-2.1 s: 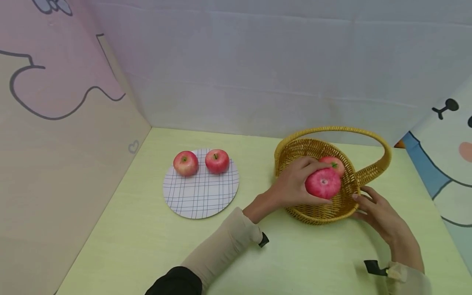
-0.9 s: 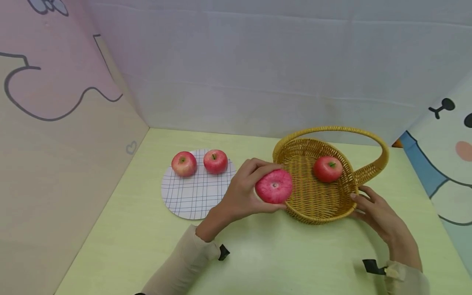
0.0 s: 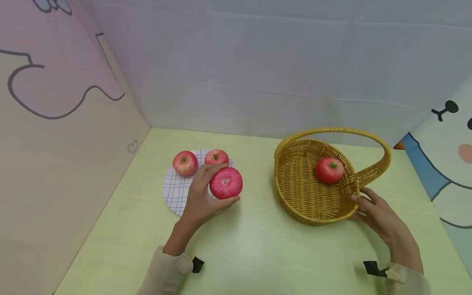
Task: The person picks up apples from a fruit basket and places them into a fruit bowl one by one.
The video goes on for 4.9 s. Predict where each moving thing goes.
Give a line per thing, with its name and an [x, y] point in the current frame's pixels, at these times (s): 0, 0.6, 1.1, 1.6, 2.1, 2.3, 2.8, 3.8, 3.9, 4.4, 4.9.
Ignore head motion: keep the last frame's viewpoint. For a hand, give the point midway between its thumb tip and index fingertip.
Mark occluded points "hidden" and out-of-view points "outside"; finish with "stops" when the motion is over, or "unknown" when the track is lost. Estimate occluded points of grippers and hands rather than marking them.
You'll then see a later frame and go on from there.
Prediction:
dark pink-red apple: [226, 184] [192, 186] [181, 186] stops
left hand: [231, 182] [195, 182] [183, 181] [182, 184] [178, 184] [178, 183] [172, 178] [198, 172] [203, 172] [235, 179] [268, 190]

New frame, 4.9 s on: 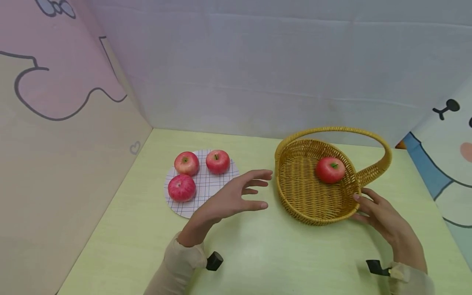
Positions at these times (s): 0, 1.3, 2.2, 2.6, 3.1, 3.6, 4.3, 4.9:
red apple with green stem: [331, 170] [331, 170] [332, 170] [333, 168] [333, 169] [328, 165] [319, 179] [287, 183]
left hand: [269, 189] [325, 159] [330, 164] [334, 167] [334, 169] [329, 165] [321, 178] [288, 182]

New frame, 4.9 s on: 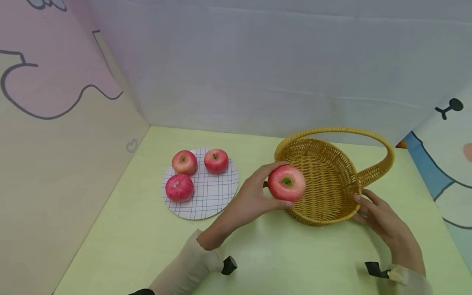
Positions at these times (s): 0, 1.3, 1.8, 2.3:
red apple with green stem: [287, 184] [221, 184] [216, 183] [216, 184]
left hand: [288, 182] [220, 181] [216, 181] [214, 181]

